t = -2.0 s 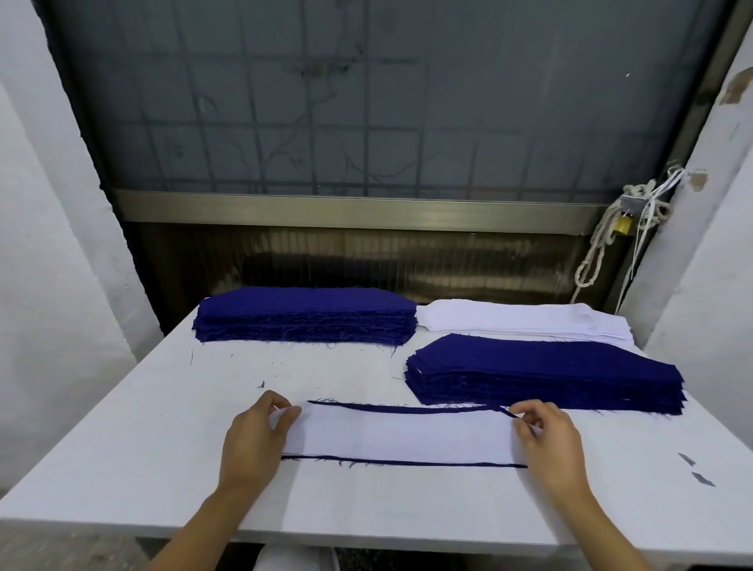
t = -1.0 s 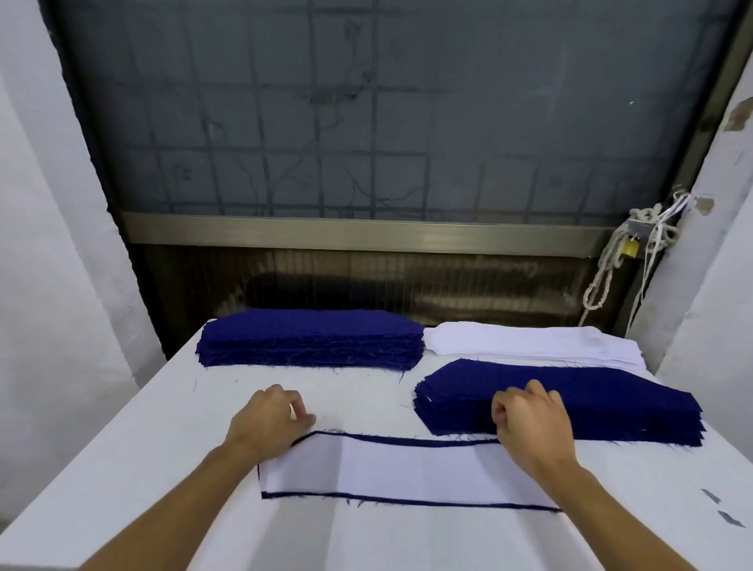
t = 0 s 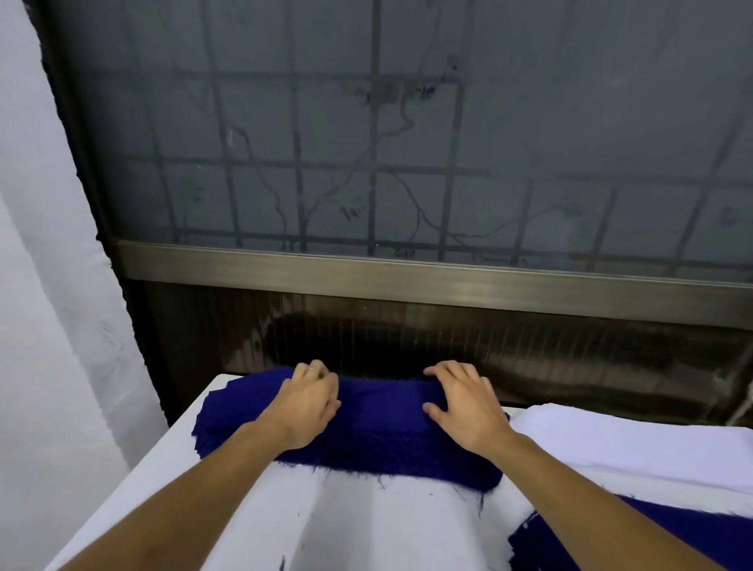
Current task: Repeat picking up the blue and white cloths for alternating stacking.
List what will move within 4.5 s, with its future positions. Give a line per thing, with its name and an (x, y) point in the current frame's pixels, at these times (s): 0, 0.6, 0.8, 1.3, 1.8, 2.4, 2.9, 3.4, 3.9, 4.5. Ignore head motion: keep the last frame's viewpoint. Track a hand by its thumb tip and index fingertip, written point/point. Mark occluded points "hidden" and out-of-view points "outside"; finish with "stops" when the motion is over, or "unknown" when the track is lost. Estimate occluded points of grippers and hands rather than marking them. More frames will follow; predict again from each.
blue cloth piece: (371, 403) (372, 395) (380, 396) (417, 410) (481, 525) outside outside outside outside outside
left hand: (337, 398)/(335, 403) (325, 387)/(318, 378) (306, 390)/(305, 378) (277, 381)/(285, 380) (301, 443)/(319, 467) outside outside outside outside (443, 550)/(442, 552)
right hand: (423, 398)/(423, 366) (430, 389)/(429, 384) (466, 390)/(464, 386) (569, 433)/(554, 417) (662, 519)/(662, 529) outside outside outside outside outside

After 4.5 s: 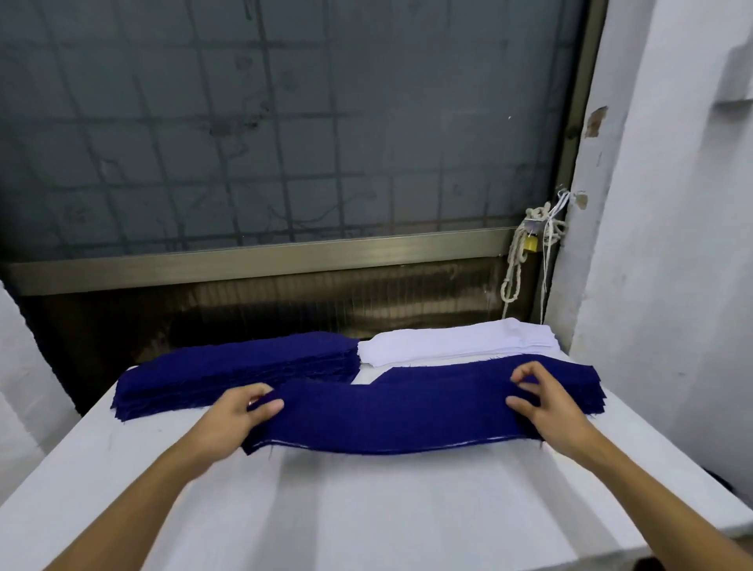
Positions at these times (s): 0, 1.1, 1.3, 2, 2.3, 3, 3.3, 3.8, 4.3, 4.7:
blue cloth piece: (398, 414) (469, 381) (462, 380) (482, 377) stops
blue cloth piece: (239, 359) (239, 359) (239, 359) (239, 359) (239, 359) (267, 339) (286, 322) (314, 354) (344, 413) (359, 476)
left hand: (288, 397)/(289, 400) (360, 396)/(373, 391) (357, 390)/(366, 391) (257, 344)/(256, 341) (254, 352)/(248, 355) (281, 351)/(278, 335) (271, 327)/(262, 328) (219, 353)/(218, 361) (210, 410)/(219, 426) (221, 471)/(220, 497)
right hand: (514, 396)/(515, 384) (569, 370)/(563, 362) (563, 363)/(563, 362) (361, 343)/(355, 347) (322, 330)/(322, 329) (285, 338)/(281, 332) (311, 317)/(313, 316) (399, 324)/(393, 331) (452, 385)/(442, 391) (468, 446)/(464, 459)

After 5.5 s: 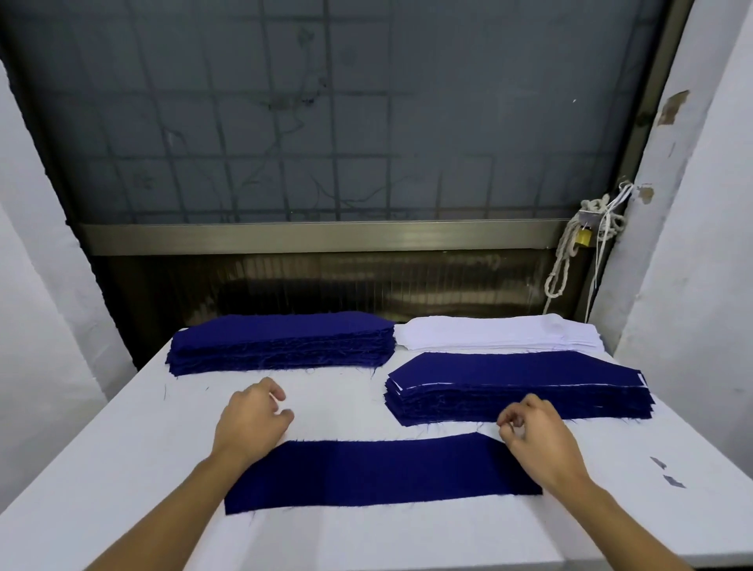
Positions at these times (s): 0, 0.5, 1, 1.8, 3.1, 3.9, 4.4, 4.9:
white cloth piece: (499, 331) (499, 331) (499, 328) (445, 314) (379, 420) (381, 467) stops
left hand: (286, 412)/(281, 400) (403, 320)/(401, 325) (414, 321)/(408, 320) (356, 279)/(359, 290) (265, 406)/(269, 415) (268, 447)/(267, 452) (266, 448)/(266, 449) (288, 421)/(283, 410)
right hand: (503, 424)/(498, 429) (488, 329)/(484, 334) (461, 322)/(459, 321) (464, 320)/(467, 324) (476, 396)/(475, 406) (479, 437)/(483, 442) (504, 441)/(492, 438) (507, 412)/(495, 417)

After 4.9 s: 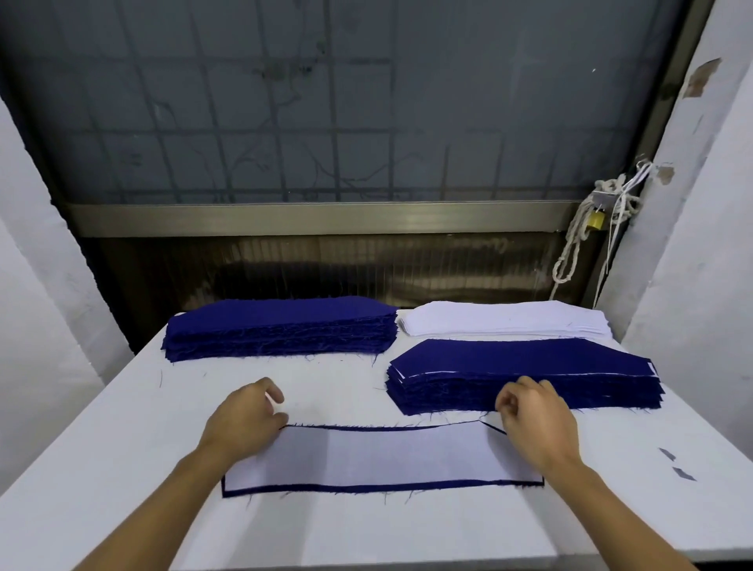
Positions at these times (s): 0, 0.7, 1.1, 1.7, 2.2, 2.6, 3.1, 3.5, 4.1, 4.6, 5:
white cloth piece: (505, 317) (505, 317) (513, 311) (471, 298) (445, 283) (403, 307) (383, 334) (379, 398) (385, 451) stops
left hand: (287, 410)/(281, 399) (424, 302)/(418, 299) (438, 311)/(432, 307) (432, 273)/(431, 284) (369, 260)/(372, 272) (312, 275)/(318, 294) (272, 305)/(278, 316) (260, 373)/(259, 387) (264, 432)/(259, 444) (265, 435)/(256, 450) (264, 434)/(255, 450)
right hand: (513, 402)/(501, 407) (469, 317)/(468, 315) (459, 316)/(463, 313) (471, 299)/(473, 293) (496, 275)/(506, 298) (475, 301)/(472, 295) (472, 321)/(471, 324) (483, 380)/(484, 394) (490, 426)/(500, 440) (492, 431)/(493, 439) (501, 432)/(498, 436)

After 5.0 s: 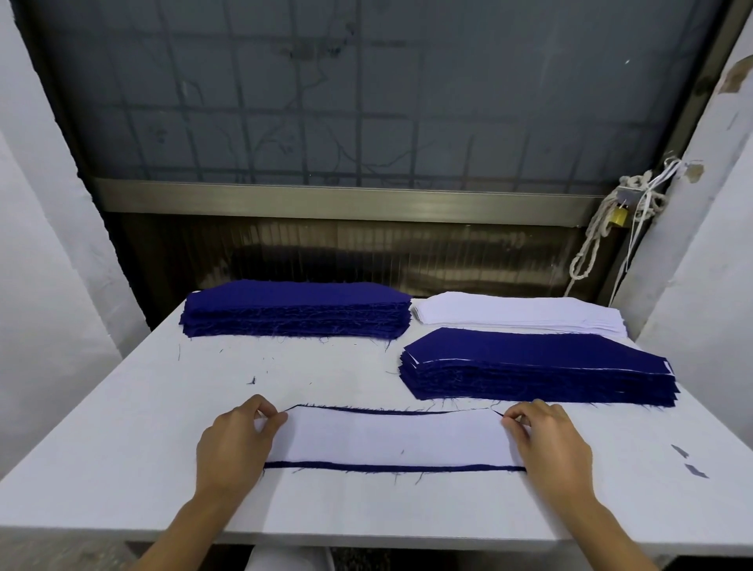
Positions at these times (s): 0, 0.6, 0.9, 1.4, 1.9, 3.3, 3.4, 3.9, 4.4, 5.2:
blue cloth piece: (296, 294) (296, 294) (296, 294) (296, 294) (309, 278) (366, 287) (371, 286) (394, 358) (395, 421) (393, 439)
left hand: (280, 411)/(271, 425) (301, 342)/(292, 345) (290, 283)/(287, 281) (296, 296)/(292, 297) (304, 290)/(306, 274) (266, 259)/(272, 265) (272, 257)/(276, 263) (283, 315)/(281, 324) (277, 384)/(269, 399) (276, 411)/(265, 419)
right hand: (514, 422)/(510, 425) (470, 358)/(468, 368) (413, 306)/(406, 312) (356, 284)/(352, 274) (326, 284)/(327, 263) (461, 280)/(452, 281) (473, 279)/(462, 280) (506, 348)/(491, 354) (511, 402)/(501, 406) (508, 418)/(513, 413)

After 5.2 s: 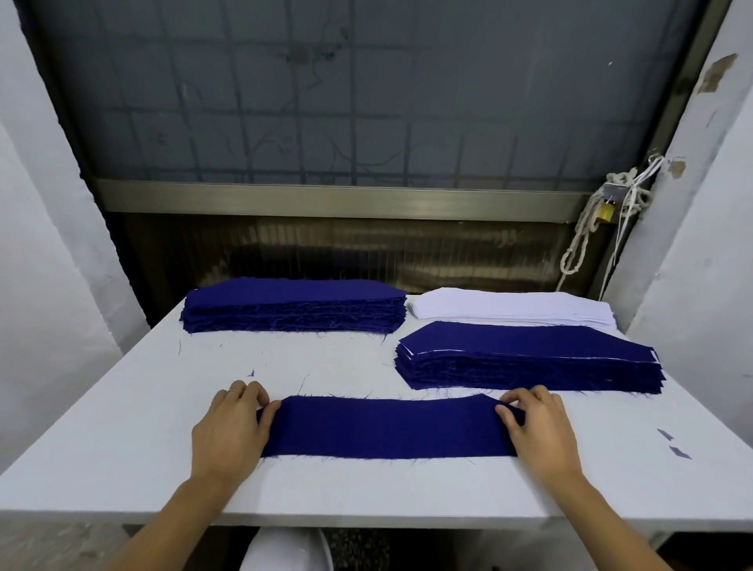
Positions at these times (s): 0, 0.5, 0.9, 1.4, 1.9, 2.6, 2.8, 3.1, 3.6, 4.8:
blue cloth piece: (388, 427) (386, 430) (434, 369) (507, 340) (513, 347) (527, 348) stops
blue cloth piece: (294, 291) (294, 291) (294, 291) (294, 291) (294, 291) (294, 291) (294, 291) (294, 291) (316, 278) (332, 263)
left hand: (274, 401)/(264, 409) (281, 405)/(267, 429) (301, 354)/(312, 353) (407, 304)/(423, 311) (407, 328)/(420, 335) (377, 298)/(383, 304) (341, 281)/(340, 286) (316, 289)/(309, 285) (315, 287)/(310, 284) (260, 266)/(264, 267)
right hand: (499, 406)/(505, 402) (493, 414)/(509, 419) (573, 364)/(567, 360) (646, 333)/(619, 330) (647, 352)/(625, 348) (550, 312)/(539, 310) (467, 307)/(457, 305) (402, 290)/(393, 293) (348, 286)/(350, 268) (407, 262)/(404, 265)

